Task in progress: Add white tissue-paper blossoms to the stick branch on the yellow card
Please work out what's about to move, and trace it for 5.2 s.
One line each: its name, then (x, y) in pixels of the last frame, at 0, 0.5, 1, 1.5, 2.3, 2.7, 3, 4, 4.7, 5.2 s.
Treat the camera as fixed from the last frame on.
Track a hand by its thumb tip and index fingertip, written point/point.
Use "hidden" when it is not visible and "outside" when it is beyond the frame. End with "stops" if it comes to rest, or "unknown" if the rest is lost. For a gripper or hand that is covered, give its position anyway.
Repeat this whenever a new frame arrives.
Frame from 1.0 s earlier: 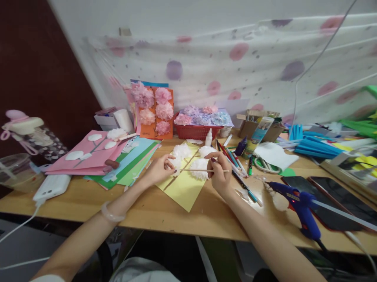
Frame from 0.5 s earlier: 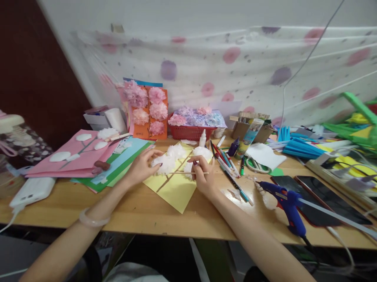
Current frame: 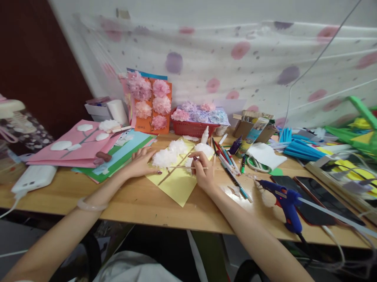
thin wooden stick: (188, 167) (186, 173) (191, 171) (192, 169) (186, 171) (187, 168) (184, 169) (180, 185) (180, 182) (184, 180)
right hand: (195, 162)/(190, 159) (189, 172)/(183, 174) (196, 170)/(190, 175) (198, 166)/(193, 169) (191, 168)/(186, 170) (194, 167)/(189, 169) (186, 171)/(185, 165) (178, 183)/(176, 187) (180, 182)/(176, 186) unknown

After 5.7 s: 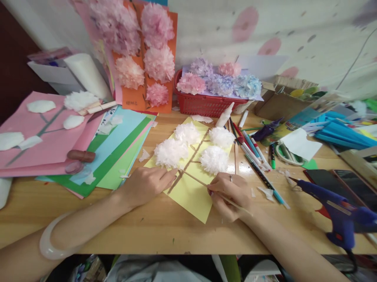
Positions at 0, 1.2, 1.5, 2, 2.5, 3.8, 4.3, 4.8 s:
thin wooden stick: (214, 191) (228, 189) (221, 183) (238, 167) (190, 191) (273, 235) hidden hidden
left hand: (170, 176)/(175, 173) (181, 176)/(184, 178) (178, 183)/(178, 193) (144, 166)/(137, 170) (123, 135)/(130, 134) (110, 125)/(108, 124) (114, 124)/(109, 125) (102, 123)/(107, 124)
right hand: (215, 190)/(211, 195) (228, 184)/(227, 190) (228, 171)/(224, 173) (250, 157)/(246, 158) (186, 204)/(181, 198) outside/(265, 271) unknown

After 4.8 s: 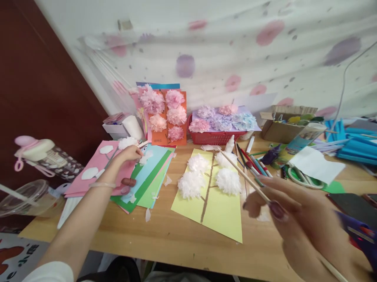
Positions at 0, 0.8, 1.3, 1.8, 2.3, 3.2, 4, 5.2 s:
thin wooden stick: hidden (220, 174) (227, 179) (225, 183) (224, 183) (232, 179) stops
small white tissue-paper piece: (143, 160) (191, 171) (195, 181) (198, 192) (198, 193) (199, 189) stops
left hand: (140, 158)/(143, 159) (191, 177)/(191, 167) (196, 188)/(196, 173) (198, 190)/(199, 177) (201, 189)/(202, 177) (200, 191)/(198, 170) (200, 189)/(194, 164) (200, 191)/(194, 165)

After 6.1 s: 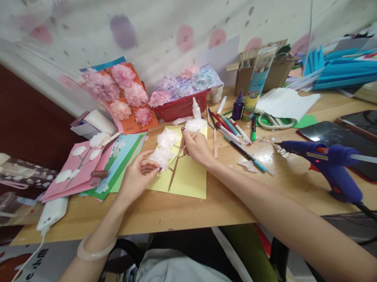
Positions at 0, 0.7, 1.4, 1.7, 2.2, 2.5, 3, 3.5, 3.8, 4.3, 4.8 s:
thin wooden stick: (181, 150) (183, 147) (183, 150) (182, 149) (179, 152) (177, 156) (188, 145) (189, 146) (189, 146) (186, 139) (192, 140)
small white tissue-paper piece: hidden hidden hidden hidden hidden hidden hidden hidden (117, 151) (136, 146) (154, 152)
left hand: (161, 168)/(155, 153) (157, 163)/(146, 149) (162, 166)/(157, 151) (161, 165)/(156, 151) (157, 165)/(153, 152) (148, 170)/(145, 156) (150, 177)/(147, 160) (107, 144)/(111, 140) (121, 148)/(119, 145) (132, 147)/(136, 146) (151, 151)/(154, 150)
right hand: (182, 128)/(182, 148) (184, 126)/(184, 146) (182, 129)/(184, 147) (183, 126)/(183, 147) (176, 133)/(179, 154) (172, 138)/(178, 159) (193, 125)/(190, 145) (192, 128)/(191, 147) (191, 128)/(190, 148) (192, 123)/(189, 139) (197, 122)/(195, 139)

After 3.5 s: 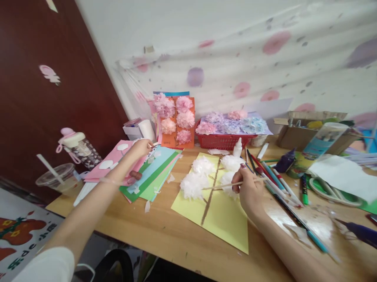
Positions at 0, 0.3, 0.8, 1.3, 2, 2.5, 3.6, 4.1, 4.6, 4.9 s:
thin wooden stick: (233, 185) (233, 185) (231, 177) (235, 179) (231, 180) hidden (234, 181) stops
small white tissue-paper piece: hidden (151, 158) (182, 165) (196, 176) (198, 181) (197, 181) (199, 183) (201, 184) (201, 183) (190, 180)
left hand: (150, 151)/(153, 148) (156, 157)/(155, 154) (179, 165)/(181, 164) (195, 175)/(194, 174) (200, 180)/(198, 184) (198, 182)/(197, 180) (200, 186)/(200, 180) (203, 186)/(202, 189) (202, 186)/(203, 184) (194, 181)/(190, 178)
right hand: (241, 169)/(234, 186) (240, 168)/(234, 187) (242, 164)/(234, 178) stops

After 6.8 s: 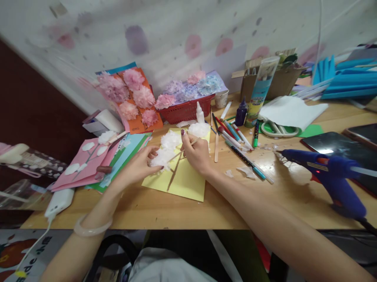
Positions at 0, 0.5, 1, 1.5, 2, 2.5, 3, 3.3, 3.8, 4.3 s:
thin wooden stick: (183, 150) (183, 150) (182, 149) (183, 145) (182, 146) (181, 148) (188, 145) (182, 145) (184, 145) (192, 139)
left hand: (163, 166)/(162, 151) (160, 174)/(150, 151) (161, 175)/(153, 146) (160, 171)/(158, 143) (160, 171)/(159, 144) (159, 171)/(158, 145) (159, 171)/(159, 145) (160, 171)/(159, 145) (160, 172)/(159, 146) (121, 136)/(124, 132)
right hand: (183, 132)/(183, 152) (187, 129)/(185, 149) (184, 130)/(183, 151) (183, 129)/(184, 149) (179, 131)/(183, 149) (183, 130)/(185, 149) (190, 126)/(189, 147) (184, 128)/(186, 147) (185, 129)/(186, 146) (200, 124)/(196, 137)

